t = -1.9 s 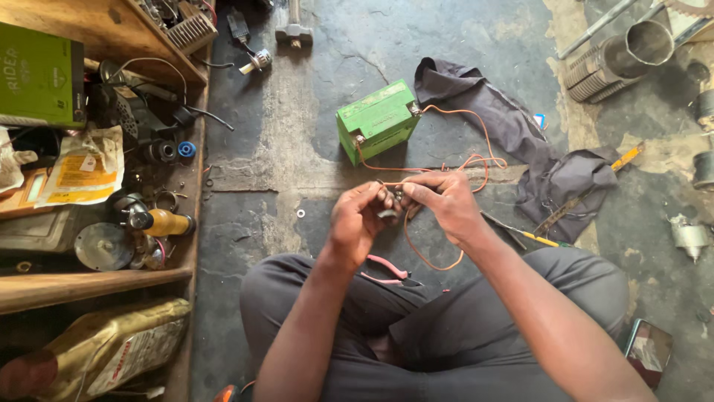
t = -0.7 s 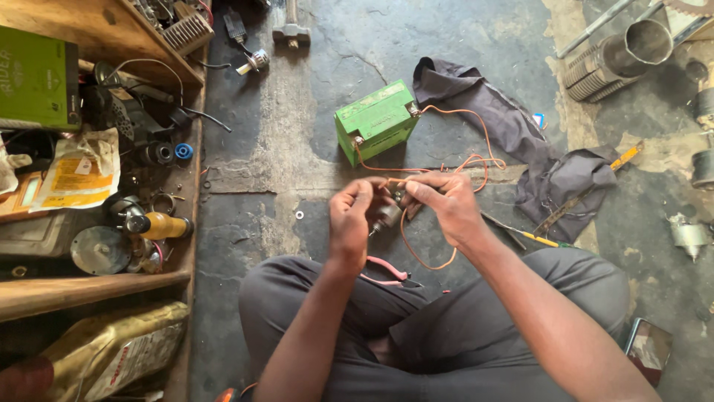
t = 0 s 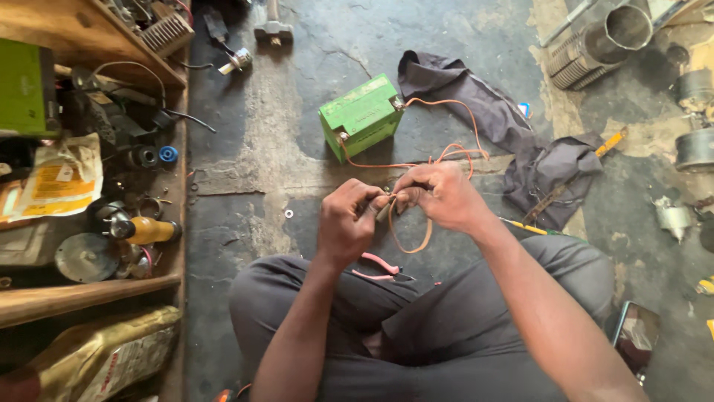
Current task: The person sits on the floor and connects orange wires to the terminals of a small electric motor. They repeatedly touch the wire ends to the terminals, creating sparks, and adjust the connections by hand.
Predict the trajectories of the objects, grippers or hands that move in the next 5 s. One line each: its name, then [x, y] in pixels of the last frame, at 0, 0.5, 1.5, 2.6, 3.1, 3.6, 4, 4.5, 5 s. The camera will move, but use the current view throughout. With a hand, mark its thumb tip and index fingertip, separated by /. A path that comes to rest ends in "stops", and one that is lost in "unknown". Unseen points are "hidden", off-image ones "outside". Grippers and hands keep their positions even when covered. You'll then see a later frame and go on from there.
orange wire: [469, 160] [493, 182] [542, 160] [502, 169] [465, 175] [479, 198] [483, 201] [488, 199] [476, 170]
orange wire: [411, 165] [472, 166] [547, 146] [456, 172] [458, 173] [511, 205] [500, 216] [464, 174] [464, 174]
left hand: [381, 202]/[379, 197] [353, 194]/[363, 199] [520, 199]/[509, 191] [396, 242]/[404, 236] [352, 233]/[357, 227] [451, 319]/[440, 323] [468, 334]/[449, 326] [430, 279]/[433, 273] [370, 230]/[366, 221]
right hand: [401, 193]/[397, 191] [538, 144]/[527, 140] outside [439, 212]/[424, 193] [505, 161]/[504, 153] [611, 126]/[614, 111] [589, 133]/[598, 119] [571, 117]/[588, 103] [403, 239]/[385, 218]

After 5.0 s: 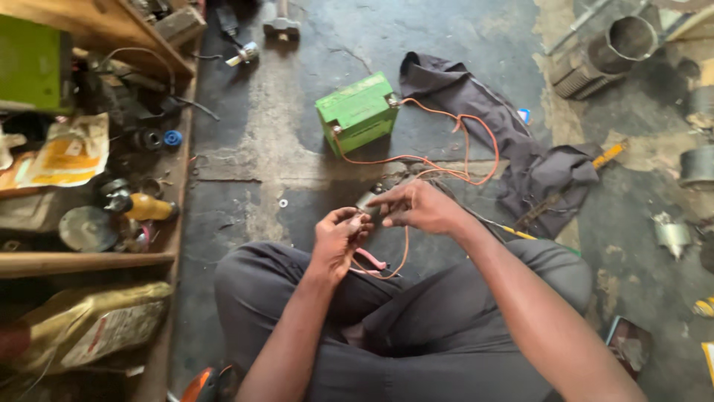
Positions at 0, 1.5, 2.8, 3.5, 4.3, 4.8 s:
small metal motor (solenoid) with black terminal cap: [367, 202] [379, 219] [396, 236] [394, 239] [392, 236] [389, 229]
orange wire: [465, 168] [459, 153] [461, 160] stops
left hand: [358, 218]/[356, 210] [397, 231]/[384, 201] [420, 256]/[409, 189] [418, 258]/[406, 217] [420, 255]/[397, 216] [416, 254]/[394, 211]
right hand: [385, 227]/[369, 205] [423, 193]/[422, 192] [421, 215]/[414, 208] [416, 220]/[407, 218] [407, 217]/[405, 210] [405, 212]/[402, 200]

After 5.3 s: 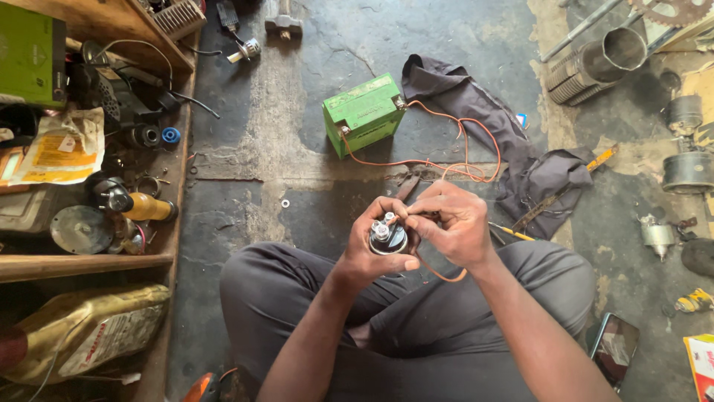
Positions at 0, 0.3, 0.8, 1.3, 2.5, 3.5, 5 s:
small metal motor (solenoid) with black terminal cap: [386, 234] [384, 238] [386, 247] [404, 248] [399, 244] [407, 245] [387, 223]
orange wire: [466, 165] [465, 164] [464, 166] [458, 168] [457, 167] [456, 166] [440, 170]
left hand: [414, 266]/[407, 216] [409, 270]/[408, 207] [411, 277]/[410, 224] [417, 255]/[409, 220] [422, 245]/[404, 209] [427, 251]/[407, 217] [383, 213]/[380, 205]

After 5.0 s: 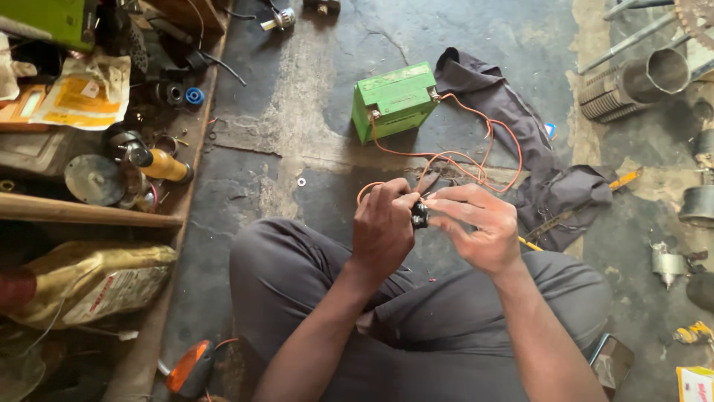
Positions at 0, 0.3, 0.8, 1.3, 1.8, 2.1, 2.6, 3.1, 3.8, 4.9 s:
small metal motor (solenoid) with black terminal cap: [416, 213] [416, 215] [415, 212] [385, 198] [389, 198] [390, 195] [393, 194] [390, 194] [394, 196] [395, 197]
orange wire: [482, 168] [477, 165] [477, 167] [492, 166] [482, 167] [494, 173] [530, 184] [514, 193] [508, 193] [504, 195]
orange wire: [463, 171] [463, 171] [463, 171] [463, 171] [463, 171] [468, 167] [485, 165] [468, 181] stops
left hand: [412, 203]/[412, 194] [424, 209]/[411, 195] [417, 205]/[409, 192] [411, 199]/[377, 175] [419, 204]/[384, 178] [418, 202]/[382, 178] [421, 203]/[384, 178] [410, 201]/[381, 176] [414, 204]/[386, 180] [417, 204]/[388, 177]
right hand: [432, 220]/[434, 202] [427, 214]/[430, 202] [430, 216]/[430, 197] [536, 139]/[537, 130] [498, 149]/[485, 128] [514, 122]/[513, 115] [683, 132]/[687, 138] [418, 205]/[423, 198] [424, 205]/[426, 205] [427, 207]/[432, 207]

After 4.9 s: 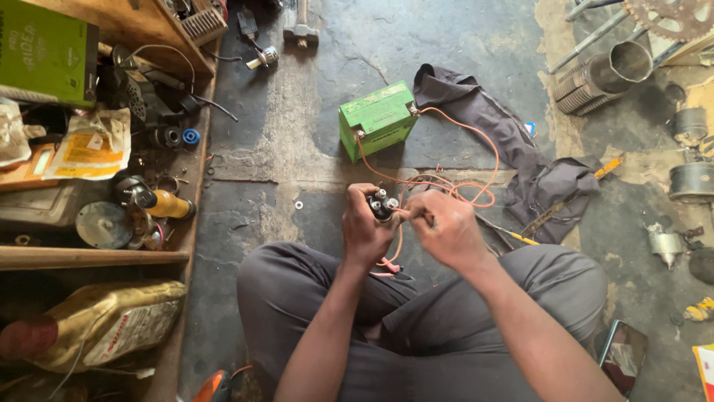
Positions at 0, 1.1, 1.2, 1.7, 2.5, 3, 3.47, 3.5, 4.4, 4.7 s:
small metal motor (solenoid) with black terminal cap: [383, 207] [406, 184] [405, 184] [403, 187] [401, 185] [401, 183] [400, 184] stops
orange wire: [483, 191] [472, 163] [470, 162] [476, 158] [478, 160] stops
orange wire: [441, 188] [429, 135] [427, 135] [437, 133] [445, 135] stops
left hand: [404, 210]/[373, 188] [424, 187]/[400, 176] [424, 187]/[400, 176] [421, 190]/[396, 176] [421, 188]/[393, 176] [421, 187]/[394, 177] [423, 186]/[393, 179] [423, 186]/[393, 179] [418, 187]/[389, 176] [415, 188]/[387, 178]
right hand: [411, 212]/[415, 211] [437, 184]/[432, 177] [435, 183]/[430, 178] [431, 182]/[426, 178] [431, 179]/[426, 177] [429, 177]/[425, 176] stops

